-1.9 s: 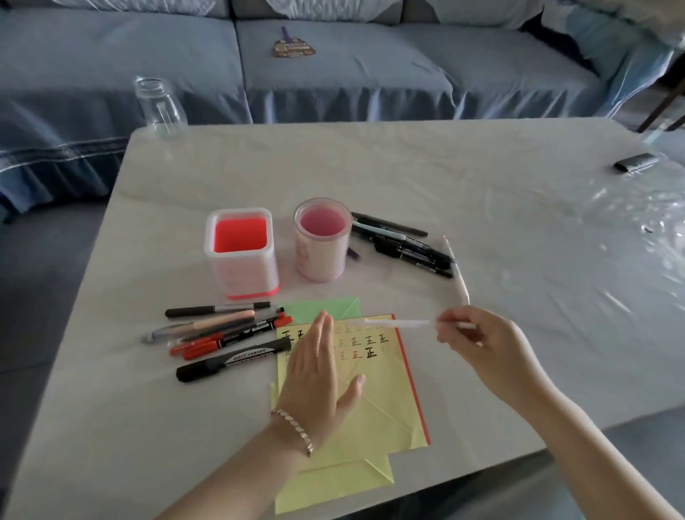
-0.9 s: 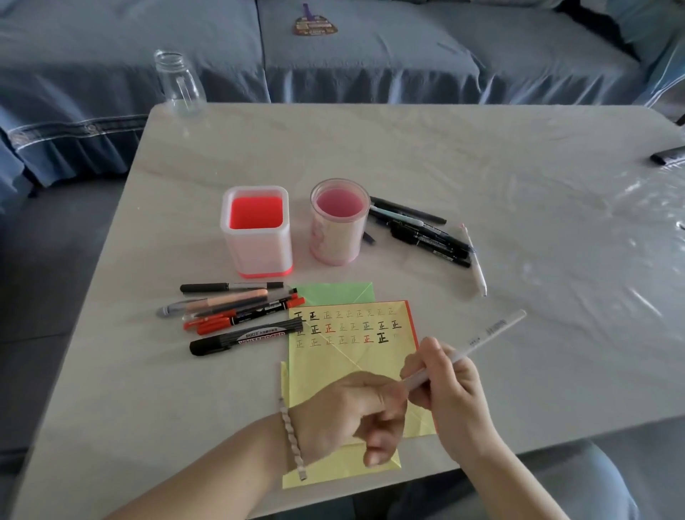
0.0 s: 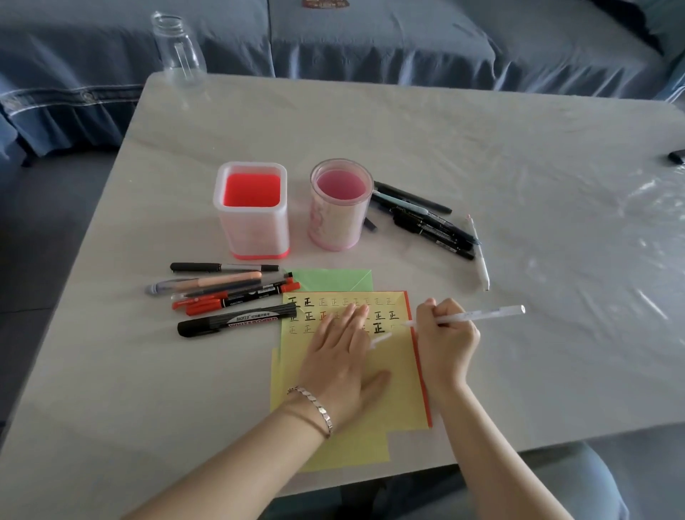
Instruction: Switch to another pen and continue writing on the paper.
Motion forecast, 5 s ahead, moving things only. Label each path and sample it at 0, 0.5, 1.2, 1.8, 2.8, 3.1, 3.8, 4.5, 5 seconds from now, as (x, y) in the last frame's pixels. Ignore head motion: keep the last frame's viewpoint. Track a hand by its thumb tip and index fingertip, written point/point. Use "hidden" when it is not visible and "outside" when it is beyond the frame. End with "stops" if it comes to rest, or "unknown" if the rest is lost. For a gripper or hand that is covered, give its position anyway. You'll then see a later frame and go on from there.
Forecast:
translucent white pen: (466, 316) (456, 318) (472, 321) (480, 333) (476, 362) (463, 369) (663, 431) outside hidden
slim translucent white pen cap: (380, 340) (381, 339) (381, 340) (381, 341) (355, 359) (356, 366) (538, 401) hidden hidden
left hand: (386, 368)/(364, 320) (386, 368)/(366, 327) (385, 367)/(363, 338) (385, 369)/(359, 357) (372, 369)/(363, 361) (374, 378)/(371, 368) (547, 401)/(544, 415) (535, 410)/(545, 378) (484, 390)/(501, 360)
right hand: (430, 298)/(434, 330) (424, 302)/(433, 332) (430, 305)/(439, 336) (440, 321)/(449, 347) (467, 333)/(447, 359) (458, 337)/(436, 365) (612, 375)/(577, 404) outside (645, 432)/(640, 457)

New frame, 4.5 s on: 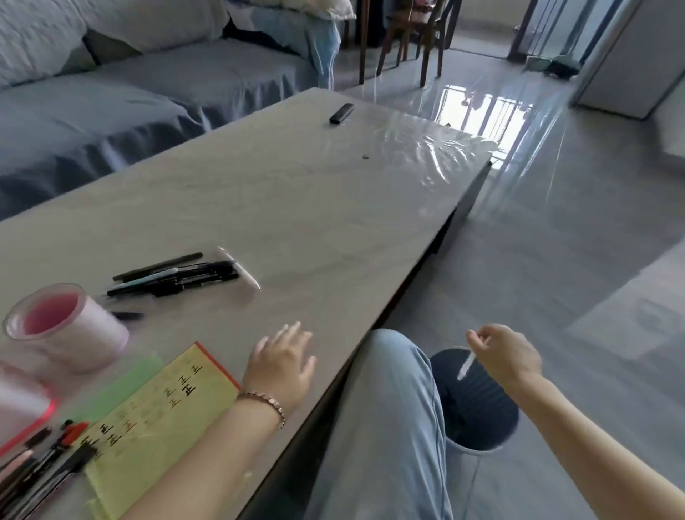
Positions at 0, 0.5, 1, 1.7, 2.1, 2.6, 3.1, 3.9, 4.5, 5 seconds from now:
white retractable pen with pink clicker: (240, 268) (240, 268) (240, 268) (242, 260) (233, 284) (222, 321) (238, 312) (244, 322) (244, 328) (244, 328)
left hand: (316, 344)/(315, 318) (286, 361)/(287, 330) (168, 417)/(152, 413) (168, 421)/(154, 402) (167, 420)/(152, 402) (166, 420)/(151, 402) (164, 420)/(151, 387) (215, 417)/(212, 376) (224, 420)/(219, 390) (222, 419)/(218, 391)
right hand: (470, 328)/(476, 346) (374, 302)/(382, 317) (227, 301)/(236, 312) (238, 284)/(224, 278) (218, 299)/(193, 265) (219, 268)/(229, 301) (248, 275)/(204, 316) (201, 337)/(222, 353) (209, 344)/(222, 357) (208, 345)/(225, 357)

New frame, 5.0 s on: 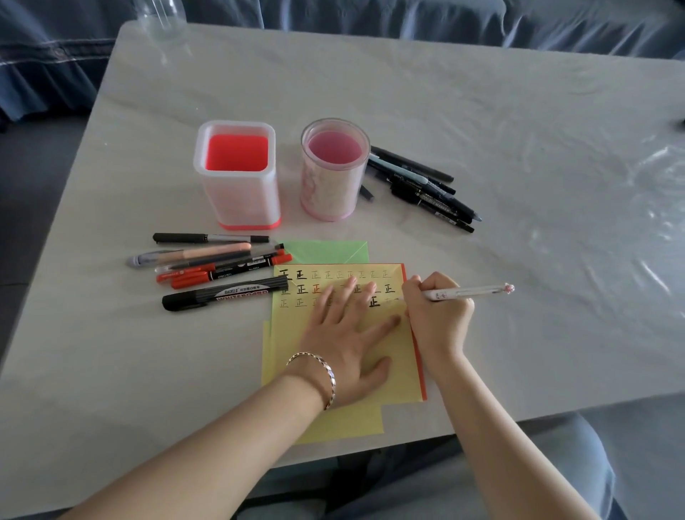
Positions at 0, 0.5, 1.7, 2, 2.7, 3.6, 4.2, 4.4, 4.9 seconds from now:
white retractable pen with pink clicker: (457, 293) (458, 293) (459, 293) (462, 294) (471, 289) (390, 256) (215, 269) (221, 275) (200, 285)
dark blue pen: (366, 193) (366, 193) (366, 193) (366, 193) (366, 193) (366, 193) (367, 195) (372, 196) (424, 250)
left hand: (387, 357)/(390, 323) (386, 357)/(389, 323) (391, 354)/(400, 311) (389, 353)/(394, 317) (326, 351)/(325, 309) (364, 268)/(369, 266) (189, 278)/(193, 278) (193, 290)/(190, 282) (345, 275)/(339, 221)
right hand: (414, 279)/(422, 304) (415, 283)/(423, 305) (410, 285)/(421, 307) (419, 287)/(428, 309) (470, 271)/(444, 259) (405, 213)/(373, 242) (365, 196)/(369, 204) (379, 198)/(379, 199) (476, 236)/(473, 230)

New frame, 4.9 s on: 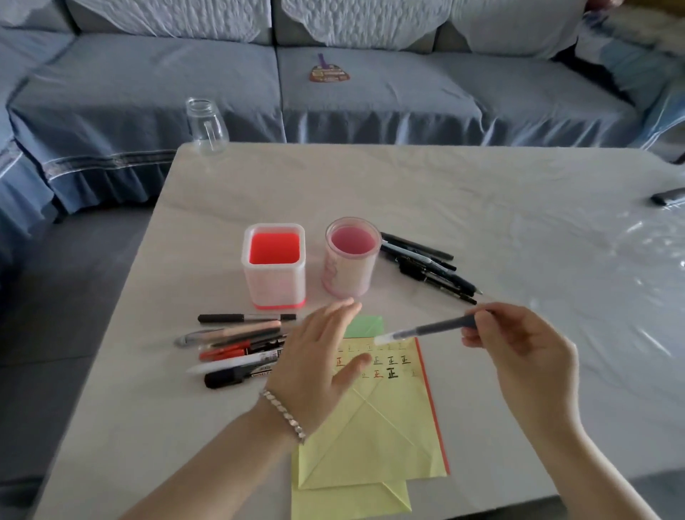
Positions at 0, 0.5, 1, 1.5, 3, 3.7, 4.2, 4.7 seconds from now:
dark blue pen: (433, 328) (414, 361) (399, 417) (379, 441) (359, 374) stops
left hand: (368, 350)/(361, 304) (378, 383)/(376, 390) (312, 414)/(286, 412) (335, 457)/(314, 439) (319, 446)/(313, 415) (319, 445)/(305, 431) stops
right hand: (475, 315)/(472, 311) (378, 348)/(391, 380) (357, 394)/(345, 393) (340, 447)/(348, 419) (333, 362)/(340, 384) (336, 366)/(343, 386) stops

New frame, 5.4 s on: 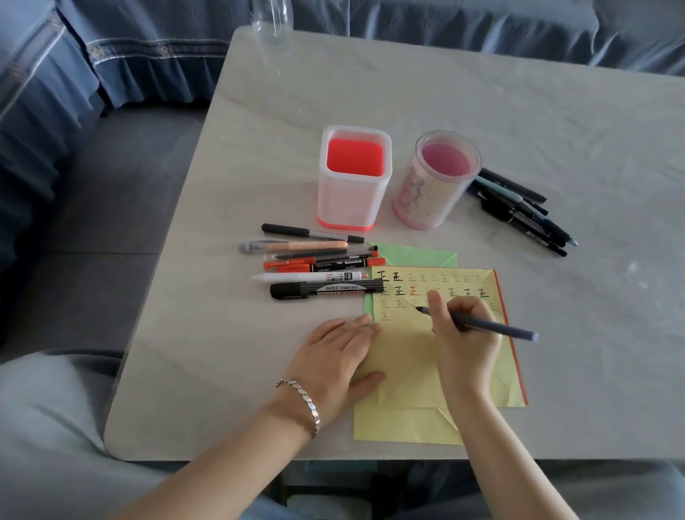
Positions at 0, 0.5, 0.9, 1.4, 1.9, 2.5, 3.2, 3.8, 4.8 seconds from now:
dark blue pen: (476, 323) (489, 329) (500, 337) (516, 341) (441, 278) (400, 273) (337, 251) stops
slim black twin-tip marker: (521, 222) (521, 222) (521, 222) (521, 222) (521, 222) (515, 230) (465, 280) (471, 324) (487, 316)
frosted clear pen cap: hidden (385, 315) (405, 338) (439, 336) (416, 288) (365, 284) (328, 266) (300, 254) (300, 254)
black marker cap: hidden hidden hidden hidden hidden (493, 218) (430, 261) (412, 340) (373, 337)
left hand: (384, 369)/(377, 339) (401, 317)/(389, 307) (431, 347)/(426, 329) (459, 343)/(473, 343) (416, 290)/(424, 297) (366, 279)/(372, 281) (346, 261)/(335, 229) (447, 337)/(435, 356) (396, 365)/(376, 314)
right hand: (432, 289)/(441, 309) (502, 301)/(489, 320) (518, 305)/(503, 332) (522, 305)/(536, 347) (487, 280)/(489, 266) (520, 237)/(542, 231) (472, 285)/(463, 285) (432, 300)/(457, 334) (441, 280)/(435, 297)

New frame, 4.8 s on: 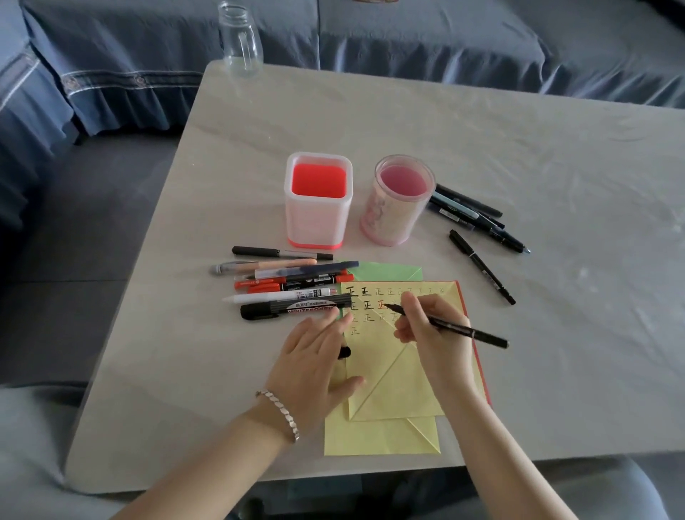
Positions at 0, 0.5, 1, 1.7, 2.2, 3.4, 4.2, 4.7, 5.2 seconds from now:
slim black twin-tip marker: (447, 326) (423, 324) (416, 323) (422, 322) (420, 322) (460, 325) (492, 340) (486, 357) (383, 306)
black marker cap: (344, 352) (340, 350) (341, 350) (341, 350) (340, 350) (331, 346) (379, 348) (417, 358) (332, 319)
left hand: (365, 378)/(347, 329) (367, 378)/(345, 345) (366, 376)/(345, 338) (366, 378)/(343, 349) (365, 378)/(340, 354) (344, 347)/(346, 333) (390, 354)/(400, 344) (436, 354)/(449, 368) (353, 314)/(357, 312)
right hand: (403, 293)/(399, 310) (389, 302)/(398, 330) (383, 303)/(390, 328) (388, 308)/(397, 333) (387, 305)/(394, 331) (427, 292)/(422, 315) (477, 305)/(465, 341) (449, 324)/(460, 363) (475, 288)/(473, 287)

